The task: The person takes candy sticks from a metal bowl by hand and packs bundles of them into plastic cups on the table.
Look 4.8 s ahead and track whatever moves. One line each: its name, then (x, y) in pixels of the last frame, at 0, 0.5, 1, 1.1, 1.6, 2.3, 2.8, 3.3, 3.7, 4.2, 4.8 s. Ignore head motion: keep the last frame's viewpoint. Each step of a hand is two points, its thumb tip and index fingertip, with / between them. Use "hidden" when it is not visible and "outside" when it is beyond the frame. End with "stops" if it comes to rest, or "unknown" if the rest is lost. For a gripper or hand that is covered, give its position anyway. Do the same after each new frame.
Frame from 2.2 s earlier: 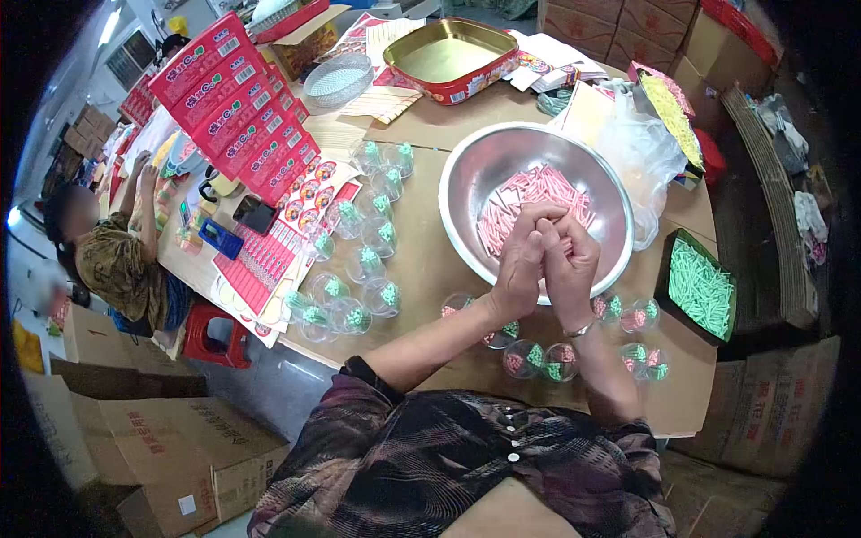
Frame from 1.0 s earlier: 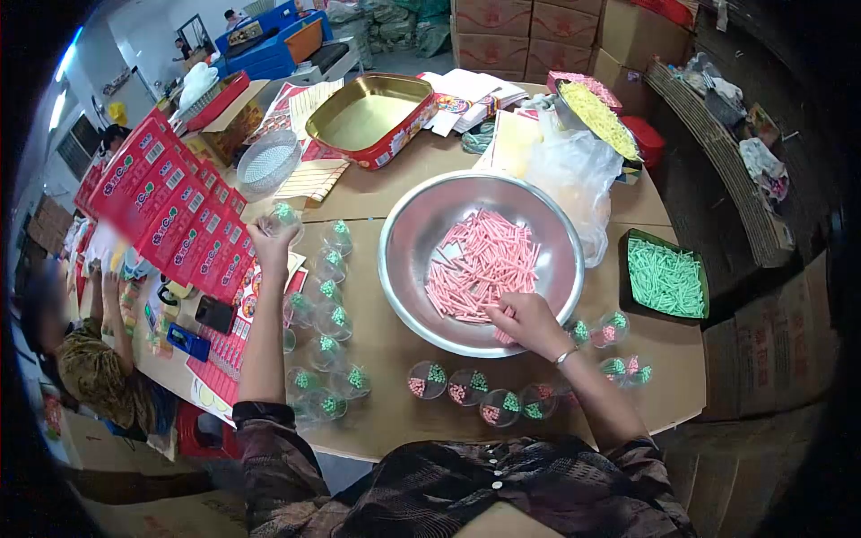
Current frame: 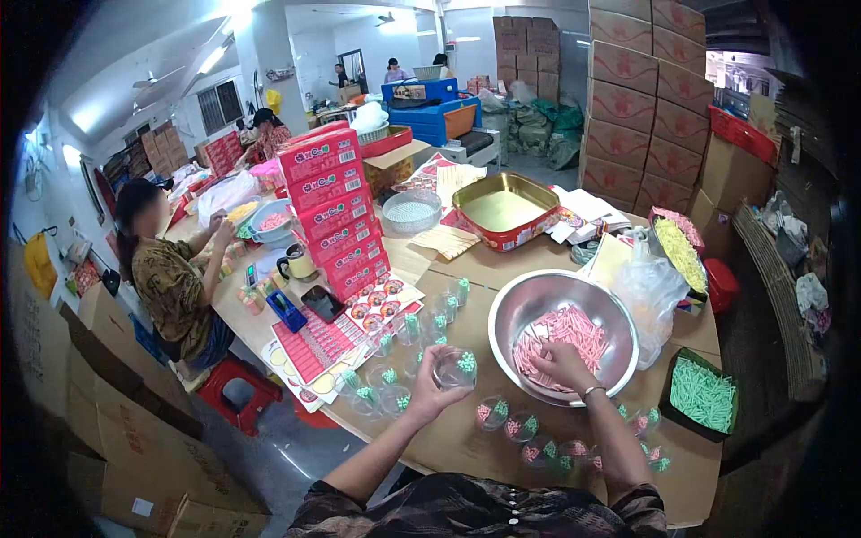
clear plastic cup with candy sticks: (455, 370) (419, 386) (491, 412) (503, 417) (498, 423) (503, 417) (510, 413) (507, 413) (507, 412) (513, 411) (516, 403)
bundle of pink candy sticks: (543, 360) (508, 205) (507, 388) (519, 398) (511, 405) (518, 405) (527, 403) (524, 400) (525, 399) (531, 403) (548, 392)
left hand: (469, 386)/(451, 344) (441, 403)/(414, 362) (507, 430)/(487, 384) (517, 436)/(498, 388) (510, 440)/(493, 396) (512, 440)/(506, 391) (518, 440)/(515, 393) (518, 439)/(514, 389) (519, 439)/(514, 392) (524, 437)/(521, 391) (526, 424)/(520, 382)
right hand: (534, 360)/(545, 367) (495, 188)/(513, 198) (491, 378)/(505, 384) (506, 384)/(519, 391) (501, 388)/(510, 397) (507, 387)/(518, 396) (515, 387)/(528, 398) (513, 383)/(524, 395) (513, 383)/(525, 393) (526, 383)/(534, 394) (541, 366)/(551, 380)

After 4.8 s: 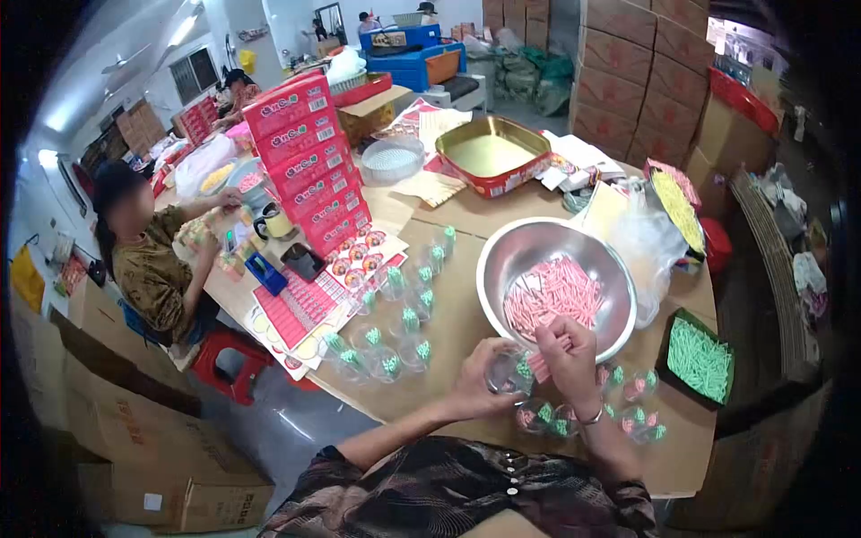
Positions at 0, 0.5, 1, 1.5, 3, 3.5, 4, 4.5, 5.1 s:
clear plastic cup with candy sticks: (510, 373) (503, 373) (516, 387) (533, 397) (539, 361) (551, 356) (546, 345) (535, 348) (506, 341)
bundle of pink candy sticks: (545, 359) (558, 363) (552, 365) (543, 369) (556, 372) (549, 383) (540, 377) (536, 354) (491, 348)
left hand: (521, 391)/(513, 344) (512, 393)/(504, 343) (522, 408)/(521, 359) (534, 418)/(533, 365) (550, 374)/(546, 334) (554, 362)/(552, 328) (552, 355)/(552, 322) (550, 360)/(547, 324) (521, 358)/(499, 315)
right hand: (537, 330)/(548, 346) (553, 335)/(560, 353) (554, 336)/(561, 352) (544, 342)/(550, 357) (543, 358)/(554, 360) (542, 364)/(554, 368) (540, 356)/(550, 362) (528, 350)/(539, 337) (552, 352)/(554, 344)

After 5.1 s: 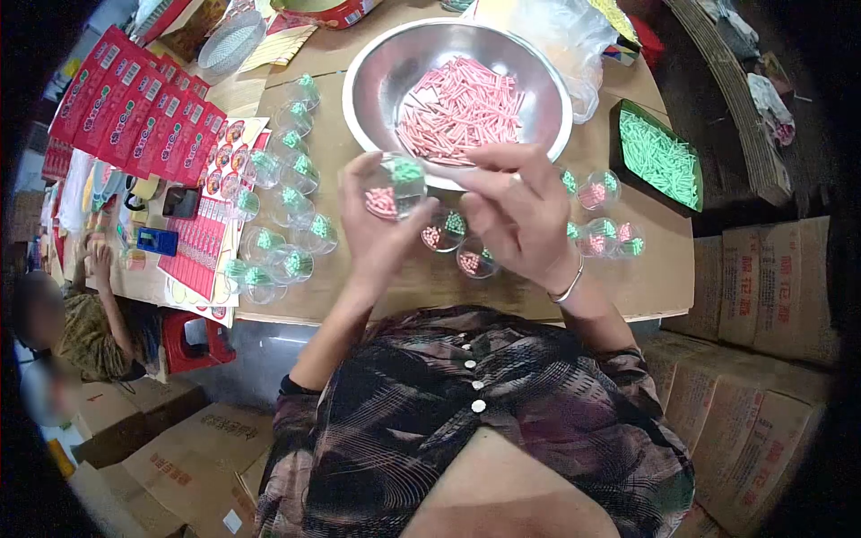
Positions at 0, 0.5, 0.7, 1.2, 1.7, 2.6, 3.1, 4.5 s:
clear plastic cup with candy sticks: (394, 187) (365, 200) stops
bundle of pink candy sticks: (381, 202) (358, 208) stops
bundle of pink candy sticks: hidden hidden hidden hidden (475, 106) (476, 119) (475, 117) (492, 102)
left hand: (426, 201)/(376, 155) (377, 198)/(341, 172) (423, 160)/(406, 117) (501, 98)/(461, 96) (478, 127)/(477, 112) (489, 139)/(474, 108) (487, 143)/(485, 126) (462, 89)/(458, 99)
right hand: (459, 188)/(459, 175) (519, 151)/(519, 147) (535, 145)/(537, 139) (545, 144)/(542, 135) (521, 102)/(519, 93) (481, 95)/(485, 90) (471, 103)/(473, 109) (475, 87)/(478, 101)

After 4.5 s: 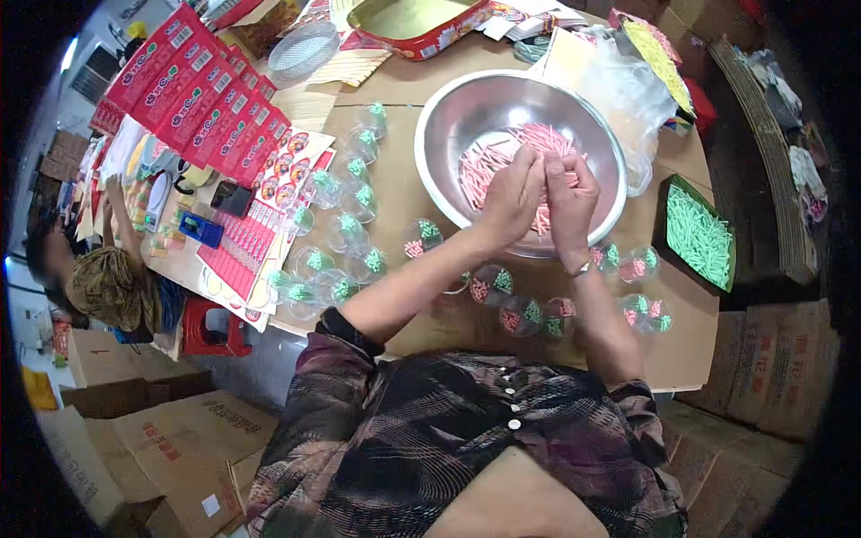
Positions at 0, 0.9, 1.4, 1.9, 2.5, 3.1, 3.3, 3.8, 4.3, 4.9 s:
clear plastic cup with candy sticks: (371, 120) (394, 126) (404, 310) (417, 315) (500, 313) (516, 305) (516, 303) (509, 291) (464, 240) (404, 178)
bundle of pink candy sticks: (561, 176) (480, 361) hidden hidden (535, 333) (544, 330) (542, 324) (500, 300) (450, 252) (408, 197)
left hand: (536, 160)/(530, 167) (388, 133)/(369, 99) (427, 336)/(398, 276) (430, 340)/(405, 285) (526, 329)/(515, 280) (534, 321)/(521, 276) (530, 318)/(520, 274) (535, 312)/(517, 263) (502, 267)/(465, 213) (411, 184)/(400, 157)
right hand: (549, 159)/(548, 173) (449, 345)/(467, 363) (453, 348)/(470, 347) (450, 341)/(462, 343) (506, 311)/(518, 317) (516, 313)/(534, 318) (516, 307)/(532, 310) (506, 323)/(524, 281) (561, 288)/(563, 274) (548, 276)/(543, 269)

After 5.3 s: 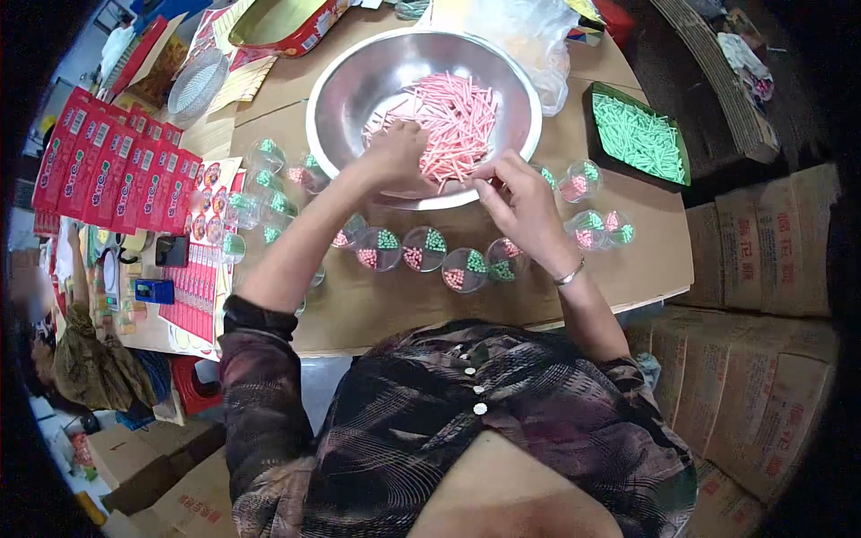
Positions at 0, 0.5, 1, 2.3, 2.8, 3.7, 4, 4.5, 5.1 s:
clear plastic cup with candy sticks: (266, 156) (266, 156) (266, 156) (266, 156) (266, 156) (266, 157) (247, 140) (354, 220) (440, 248)
bundle of pink candy sticks: hidden (456, 146) (436, 121) (455, 116) (441, 116) hidden hidden (429, 276) (457, 249)
left hand: (439, 184)/(420, 140) (441, 161)/(422, 145) (432, 148)/(432, 138) (433, 94)/(444, 104) (428, 100)/(434, 114) (274, 153)/(257, 143) (265, 136)/(237, 135) (379, 249)/(338, 190) (467, 274)/(433, 207)
right hand: (486, 187)/(480, 180) (511, 176)/(507, 171) (459, 110)/(457, 101) (448, 97)/(445, 103) (446, 106)/(440, 107) (374, 305)/(383, 300) (371, 313)/(372, 312) (403, 270)/(419, 272) (423, 216)/(445, 215)

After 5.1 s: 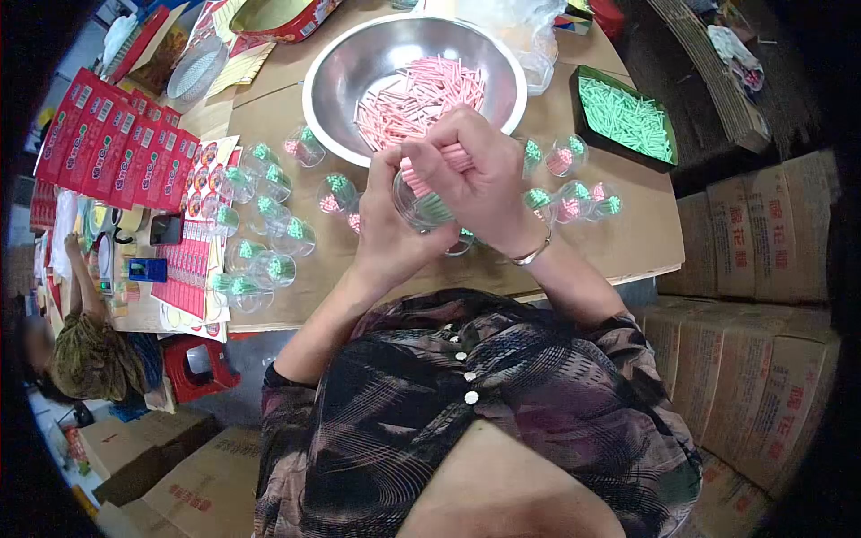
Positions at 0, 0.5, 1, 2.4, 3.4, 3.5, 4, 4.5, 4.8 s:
clear plastic cup with candy sticks: (425, 196) (433, 191) (428, 181) (315, 105) (281, 113) stops
bundle of pink candy sticks: (436, 168) (454, 177) (449, 167) (294, 111) (272, 114) stops
bundle of pink candy sticks: hidden hidden hidden hidden hidden hidden (412, 102) (432, 108) (438, 117)
left hand: (451, 220)/(418, 154) (461, 216)/(426, 151) (453, 200)/(418, 137) (352, 113)/(299, 91) (368, 137)/(385, 122) (378, 122)/(391, 111) (399, 121)/(395, 114) (434, 133)/(427, 127) (427, 144)/(421, 138)
right hand: (406, 147)/(427, 150) (434, 157)/(455, 166) (432, 156)/(447, 160) (460, 138)/(457, 111) (461, 145)/(456, 141) (467, 141)/(463, 139) (455, 118)/(451, 109) (433, 102)/(436, 102) (438, 111)/(441, 112)

